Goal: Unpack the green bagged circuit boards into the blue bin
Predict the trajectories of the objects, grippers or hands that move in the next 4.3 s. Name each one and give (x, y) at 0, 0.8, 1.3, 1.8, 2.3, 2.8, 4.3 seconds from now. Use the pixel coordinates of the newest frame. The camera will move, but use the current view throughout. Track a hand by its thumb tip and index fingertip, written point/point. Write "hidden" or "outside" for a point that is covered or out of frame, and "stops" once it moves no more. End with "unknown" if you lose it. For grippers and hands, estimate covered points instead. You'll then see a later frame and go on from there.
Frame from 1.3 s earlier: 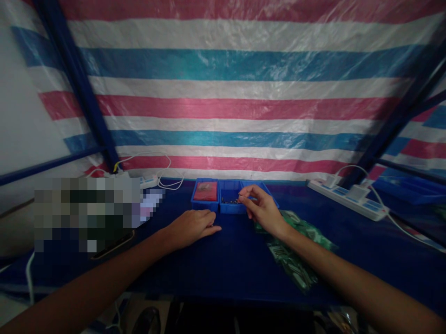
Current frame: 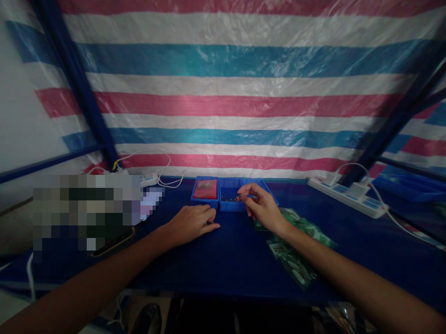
left hand: (218, 227)/(209, 224) (218, 225)/(212, 222) (217, 225)/(219, 226) (213, 226)/(218, 229) (215, 223)/(220, 222) (209, 224)/(217, 222) (205, 223)/(215, 221)

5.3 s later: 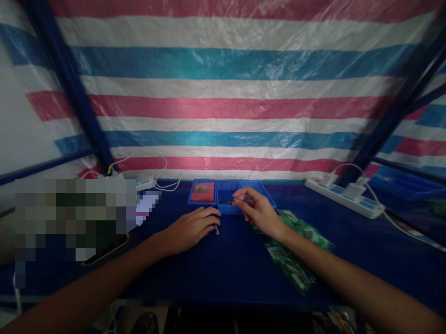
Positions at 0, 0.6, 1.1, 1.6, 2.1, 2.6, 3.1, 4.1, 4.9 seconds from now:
left hand: (214, 227)/(223, 227) (219, 233)/(223, 228) (210, 228)/(218, 229) (210, 225)/(220, 228) (200, 236)/(220, 234) (203, 236)/(222, 234) (212, 227)/(220, 231) (216, 230)/(210, 230) (213, 227)/(210, 226)
right hand: (234, 200)/(235, 197) (234, 200)/(234, 197) (235, 200)/(233, 197) (235, 200)/(233, 197) (235, 200)/(233, 197) (235, 199)/(233, 197) (232, 204)/(232, 199) (238, 199)/(233, 195) (229, 226)/(229, 226)

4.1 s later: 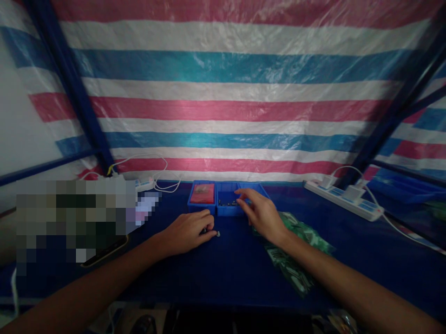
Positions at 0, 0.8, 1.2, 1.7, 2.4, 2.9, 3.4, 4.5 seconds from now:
right hand: (238, 200)/(233, 197) (228, 228)/(229, 227) (233, 206)/(227, 203) (233, 207)/(234, 202) (239, 195)/(234, 196) (236, 205)/(236, 202) (240, 199)/(239, 198) (229, 231)/(222, 233)

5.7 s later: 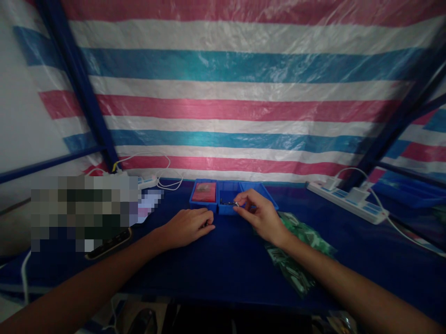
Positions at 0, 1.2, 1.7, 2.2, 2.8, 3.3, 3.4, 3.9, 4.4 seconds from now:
small metal screw: (236, 203) (245, 195) (231, 202) (234, 206) hidden hidden hidden hidden hidden
small metal screw: hidden hidden hidden hidden hidden (222, 220) (222, 221) (227, 218) (229, 215)
left hand: (213, 227)/(208, 227) (214, 227)/(208, 228) (214, 226)/(208, 227) (214, 227)/(208, 228) (213, 228)/(214, 226) (211, 225)/(220, 224) (212, 226)/(217, 223) (212, 225)/(206, 224) (216, 232)/(211, 227)
right hand: (235, 206)/(235, 202) (244, 191)/(243, 204) (239, 199)/(233, 201) (234, 210)/(232, 204) (238, 203)/(236, 200) (229, 224)/(220, 219) (229, 226)/(218, 221) (229, 222)/(229, 223) (230, 216)/(232, 218)

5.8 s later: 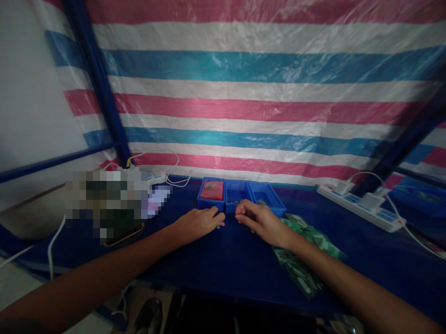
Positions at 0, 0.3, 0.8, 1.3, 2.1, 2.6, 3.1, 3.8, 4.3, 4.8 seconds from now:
small metal screw: (236, 214) (237, 214) (238, 213) (239, 209) (242, 201) (243, 198) (246, 194) (250, 192) (255, 182) hidden
left hand: (223, 225)/(217, 223) (226, 228)/(218, 222) (227, 235)/(217, 218) (224, 230)/(222, 223) (223, 227)/(219, 226) (224, 227)/(220, 223) (227, 227)/(221, 222) (224, 228)/(223, 219) (221, 230)/(223, 219) (221, 226)/(225, 223)
right hand: (236, 216)/(238, 218) (236, 217)/(239, 219) (237, 214)/(239, 216) (239, 209)/(241, 210) (243, 202)/(243, 201) (246, 197)/(240, 196) (246, 196)/(248, 193) (252, 193)/(251, 190) (257, 184)/(256, 183) (250, 185)/(247, 186)

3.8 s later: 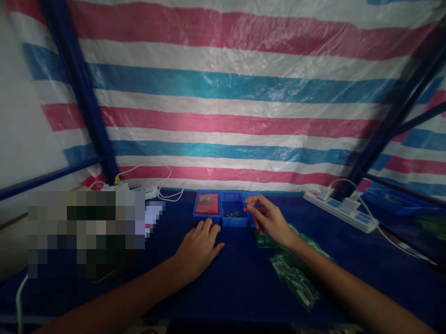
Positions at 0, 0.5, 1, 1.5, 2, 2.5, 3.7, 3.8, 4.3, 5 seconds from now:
small metal screw: (246, 206) (250, 195) hidden hidden hidden hidden hidden hidden hidden hidden
right hand: (248, 207)/(246, 203) (252, 197)/(250, 196) (246, 199)/(242, 199) (242, 187)/(242, 186) (233, 241)/(226, 240) (253, 202)/(248, 200) (236, 210)/(229, 208) (236, 210)/(229, 206) (235, 211)/(231, 207) (238, 214)/(232, 211)

